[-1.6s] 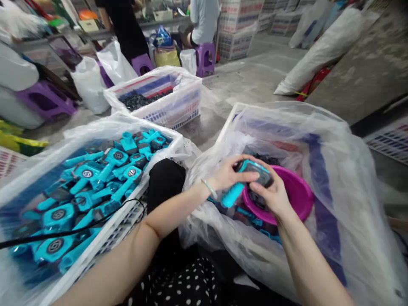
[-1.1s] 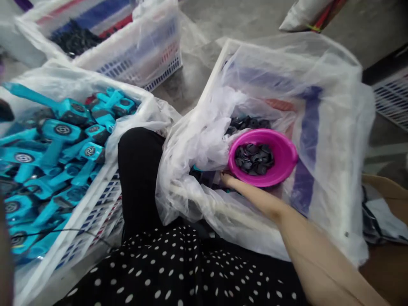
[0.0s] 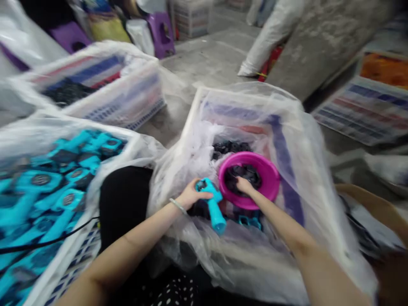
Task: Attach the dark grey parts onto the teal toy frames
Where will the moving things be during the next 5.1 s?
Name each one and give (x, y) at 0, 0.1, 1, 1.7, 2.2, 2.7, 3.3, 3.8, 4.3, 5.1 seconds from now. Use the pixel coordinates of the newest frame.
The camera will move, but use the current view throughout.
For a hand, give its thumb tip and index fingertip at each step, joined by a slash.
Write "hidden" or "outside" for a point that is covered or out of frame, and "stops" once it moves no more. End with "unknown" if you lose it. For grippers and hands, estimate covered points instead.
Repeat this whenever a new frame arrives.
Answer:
teal toy frame: (211, 196) (213, 195) (214, 214) (213, 219) (193, 198) (192, 202) (199, 195) (205, 195) (198, 188) (199, 189)
dark grey plastic cap: hidden hidden (234, 192) (225, 199) (212, 204) (212, 211) (214, 202) (207, 207) (206, 187) (207, 184)
left hand: (212, 196)/(206, 185) (213, 193)/(209, 186) (218, 226)/(203, 172) (202, 226)/(207, 196) (183, 201)/(193, 197) (186, 207)/(198, 184) (198, 204)/(202, 174) (204, 207)/(204, 180) (204, 180)/(200, 172) (205, 196)/(202, 172)
right hand: (230, 181)/(232, 182) (232, 174)/(233, 175) (240, 195)/(233, 188) (211, 207)/(221, 189) (203, 221)/(219, 188) (196, 226)/(207, 188) (204, 211)/(208, 185) (204, 217)/(206, 182) (201, 198)/(200, 172) (204, 198)/(202, 172)

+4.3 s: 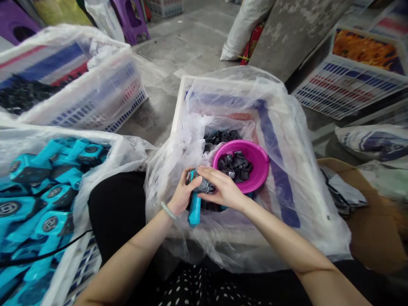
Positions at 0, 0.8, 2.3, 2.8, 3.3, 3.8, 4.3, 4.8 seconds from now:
teal toy frame: (196, 187) (197, 189) (202, 188) (202, 198) (205, 206) (198, 208) (195, 212) (189, 211)
dark grey plastic cap: (204, 185) (205, 182) (220, 183) (232, 204) (228, 208) (221, 210) (217, 216) (201, 206)
left hand: (201, 178)/(195, 170) (204, 194)/(198, 170) (188, 173)/(199, 178) (208, 193)/(215, 198) unknown
right hand: (200, 197)/(195, 171) (203, 197)/(198, 171) (218, 189)/(214, 174) (226, 218)/(230, 189) (217, 221)/(226, 192) (208, 229)/(219, 193) (202, 235)/(211, 200) (208, 227)/(217, 183)

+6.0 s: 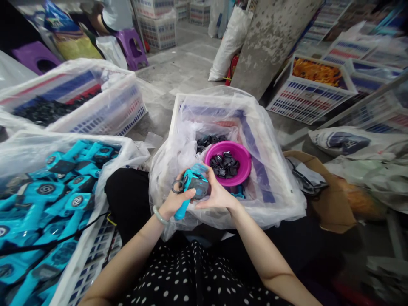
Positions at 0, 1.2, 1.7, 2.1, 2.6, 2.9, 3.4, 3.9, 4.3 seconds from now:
teal toy frame: (193, 183) (187, 191) (192, 188) (187, 193) (174, 195) (179, 191) (184, 186) (191, 183) (167, 178)
dark grey plastic cap: (199, 189) (202, 195) (210, 192) (206, 196) (192, 201) hidden hidden hidden hidden
left hand: (196, 190)/(190, 170) (184, 178)/(188, 175) (177, 183)/(185, 168) (184, 199)/(186, 173) unknown
right hand: (194, 204)/(196, 169) (188, 206)/(190, 178) (191, 204)/(196, 178) (188, 207)/(193, 179) (182, 215)/(184, 186) (198, 199)/(185, 185) (189, 199)/(192, 191) (187, 195)/(190, 172) (164, 186)/(169, 171)

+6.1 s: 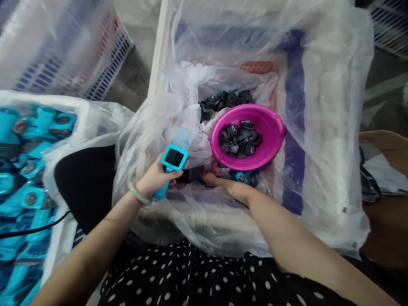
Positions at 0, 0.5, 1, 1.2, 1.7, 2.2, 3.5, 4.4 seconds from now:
teal toy frame: (173, 162) (166, 164) (164, 156) (169, 163) (168, 175) (178, 170) (185, 159) (187, 200)
dark grey plastic cap: hidden hidden (190, 174) (194, 162) (182, 183) (188, 178) hidden (204, 209)
left hand: (184, 170)/(176, 157) (183, 167)/(177, 169) (158, 151)/(178, 160) (157, 155)/(176, 176) (162, 173)/(179, 172) (181, 184)/(180, 155) (176, 149)/(186, 159) (185, 188)/(193, 177)

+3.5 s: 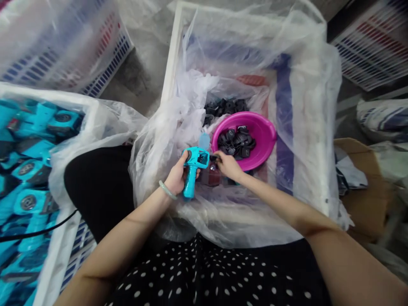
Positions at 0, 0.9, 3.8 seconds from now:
teal toy frame: (196, 160) (211, 195) hidden
left hand: (188, 151)/(197, 160) (211, 183)/(210, 175) unknown

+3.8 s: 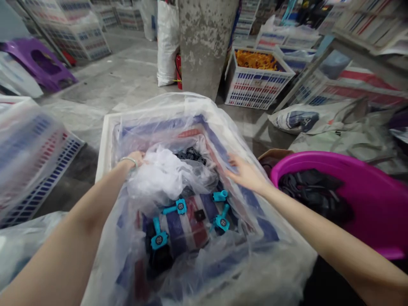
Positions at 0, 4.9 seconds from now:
teal toy frame: (179, 207) (166, 241)
right hand: (230, 172)/(233, 156) (177, 237)/(172, 223)

